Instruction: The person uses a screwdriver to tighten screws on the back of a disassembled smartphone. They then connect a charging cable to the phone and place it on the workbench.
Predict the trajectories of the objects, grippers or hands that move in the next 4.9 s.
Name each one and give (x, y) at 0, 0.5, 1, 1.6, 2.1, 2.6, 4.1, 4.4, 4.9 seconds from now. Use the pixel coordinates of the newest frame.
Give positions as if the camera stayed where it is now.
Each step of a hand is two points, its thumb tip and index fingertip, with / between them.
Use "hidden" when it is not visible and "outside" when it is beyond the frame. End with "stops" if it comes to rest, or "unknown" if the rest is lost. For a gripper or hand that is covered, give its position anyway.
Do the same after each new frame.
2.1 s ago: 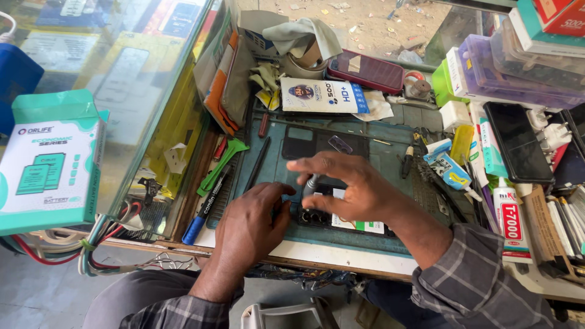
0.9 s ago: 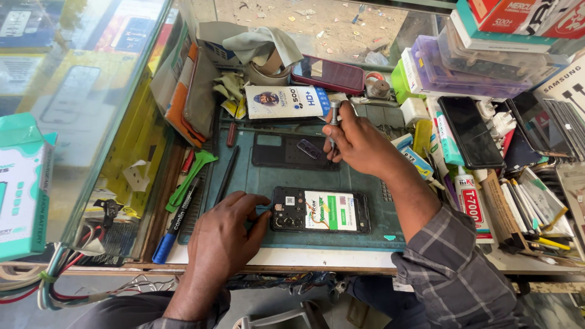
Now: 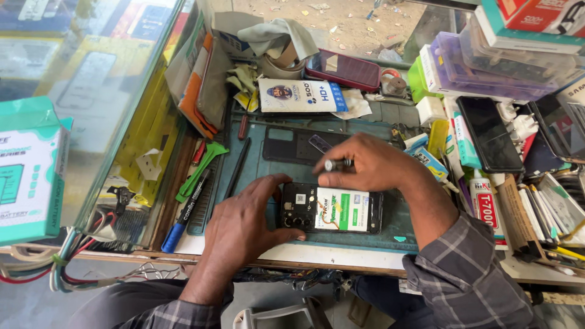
silver precision screwdriver: (336, 165) (337, 171) (343, 170) (342, 169) (339, 170) (337, 152) (309, 169) (314, 162) (309, 166)
left hand: (300, 237)/(285, 176) (274, 213)/(279, 178) (276, 210)/(271, 201) (273, 208)/(272, 205) (271, 208)/(275, 190) (275, 210)/(271, 194) stops
right hand: (325, 183)/(324, 174) (324, 194)/(331, 187) (330, 187)/(330, 184) (328, 188)/(334, 187) (324, 190)/(325, 187) (319, 164)/(311, 155) (303, 182)/(292, 164) (309, 181)/(296, 153) (316, 181)/(288, 161)

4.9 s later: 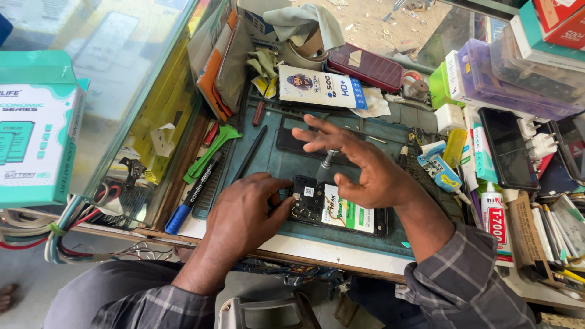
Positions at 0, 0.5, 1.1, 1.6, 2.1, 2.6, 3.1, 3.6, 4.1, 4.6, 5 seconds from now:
silver precision screwdriver: (328, 161) (338, 160) (330, 169) (329, 174) (330, 177) (329, 177) (329, 172) (331, 178) (332, 179) (328, 170) (329, 171)
folded tan banknote: hidden outside outside (151, 253) outside outside (336, 314) outside (318, 306) hidden hidden
workbench drawer with chipped paint: hidden hidden (298, 264) (298, 264) (298, 264) (298, 264) (298, 264) (311, 268) (325, 290) (321, 287) (322, 284)
left hand: (290, 202)/(287, 187) (262, 229)/(264, 211) outside outside (329, 328)/(326, 312) outside/(329, 325) (326, 313)/(324, 305) outside (285, 309)/(291, 299) (288, 291)/(281, 261) (284, 237)/(270, 224)
right hand: (332, 177)/(309, 153) (324, 181)/(306, 152) (323, 192)/(308, 154) (333, 184)/(309, 165) (335, 183)/(310, 167) (336, 186)/(310, 162) (323, 191)/(311, 154) (330, 187)/(311, 167) (338, 183)/(312, 164) (317, 184)/(309, 148) (318, 188)/(306, 143)

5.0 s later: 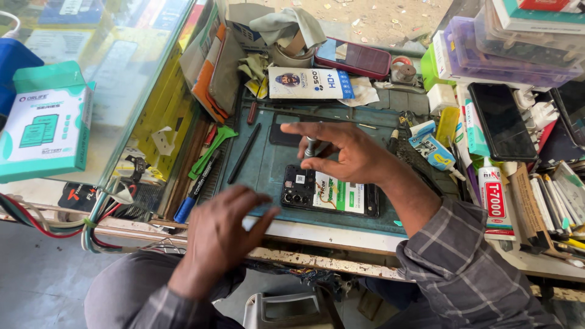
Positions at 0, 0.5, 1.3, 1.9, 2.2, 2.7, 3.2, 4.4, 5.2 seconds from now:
silver precision screwdriver: (310, 150) (328, 121) (353, 101) (331, 155) (330, 155) (336, 149) (335, 148) (329, 151) (322, 150)
opened smartphone with exposed battery: (330, 192) (330, 192) (333, 188) (332, 190) (335, 188) (341, 185) (340, 183) (331, 180) (327, 184)
left hand: (277, 214)/(264, 205) (291, 182)/(279, 175) (295, 191)/(284, 182) (307, 218)/(289, 164) (303, 214)/(290, 156) (284, 185)/(280, 180) (278, 184)/(280, 181) (288, 201)/(280, 166) (300, 203)/(291, 152)
right hand: (304, 167)/(283, 126) (325, 131)/(322, 89) (345, 100)/(350, 90) (324, 170)/(325, 162) (318, 172)/(327, 167) (324, 166)/(338, 162) (322, 166)/(334, 162) (318, 168)/(320, 161) (316, 168)/(315, 154)

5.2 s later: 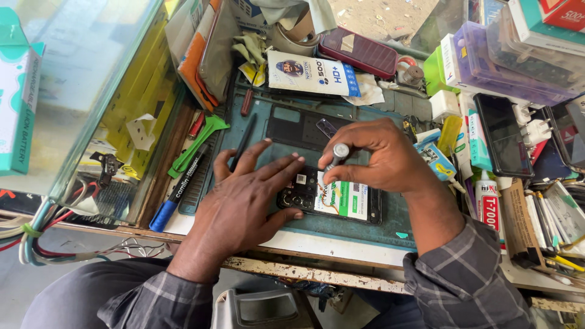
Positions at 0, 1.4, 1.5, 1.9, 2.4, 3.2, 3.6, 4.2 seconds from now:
silver precision screwdriver: (335, 160) (321, 169) (315, 176) (314, 177) (314, 173) (317, 171) stops
left hand: (301, 216)/(296, 157) (289, 210)/(285, 149) (290, 210)/(285, 150) (291, 209)/(286, 156) stops
right hand: (327, 180)/(327, 164) (316, 188)/(303, 161) (314, 195)/(303, 163) (312, 188)/(295, 166) (323, 173)/(291, 154) (328, 172)/(297, 150) (326, 175)/(294, 151) (327, 170)/(295, 151)

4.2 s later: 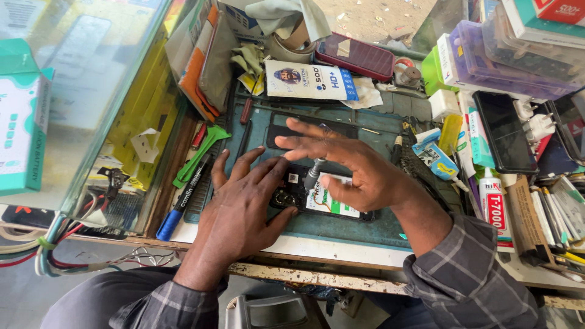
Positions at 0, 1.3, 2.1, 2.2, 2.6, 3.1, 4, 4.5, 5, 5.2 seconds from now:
silver precision screwdriver: (314, 172) (310, 172) (320, 156) (330, 141) (356, 109) (367, 107) (380, 168) hidden hidden hidden
left hand: (290, 211)/(282, 163) (290, 210)/(281, 163) (290, 212)/(285, 158) (289, 212)/(284, 156) (290, 212)/(285, 157) (290, 212)/(283, 157) (290, 215)/(296, 154) (289, 214)/(287, 150) (288, 218)/(284, 154) (288, 219)/(284, 157)
right hand: (323, 174)/(289, 156) (318, 179)/(290, 156) (319, 170)/(307, 117) (326, 155)/(319, 109) (348, 111)/(351, 103) (355, 107)/(364, 98) (366, 151)/(379, 156) (375, 168)/(362, 172) (384, 171)/(365, 168) (384, 170)/(364, 167)

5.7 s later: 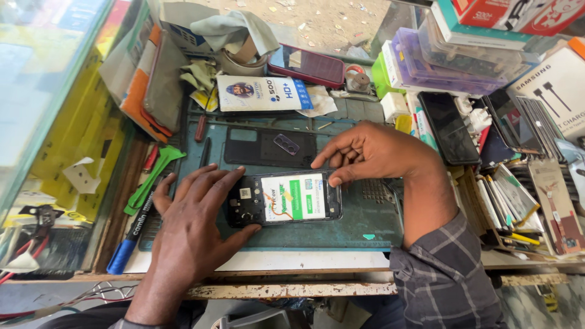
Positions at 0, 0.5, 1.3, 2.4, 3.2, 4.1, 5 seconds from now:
opened smartphone with exposed battery: (283, 198) (281, 196) (295, 191) (296, 187) (293, 184) (280, 188) (270, 188)
left hand: (255, 232)/(237, 167) (250, 232)/(203, 149) (244, 236)/(186, 153) (235, 226)/(226, 183) (232, 222)/(226, 198) (226, 214)/(220, 202) (222, 225)/(220, 207)
right hand: (333, 183)/(315, 168) (330, 180)/(319, 171) (353, 163)/(345, 158) (351, 166)/(343, 164) (349, 162)/(341, 158) (337, 186)/(334, 168) (318, 177)/(311, 163)

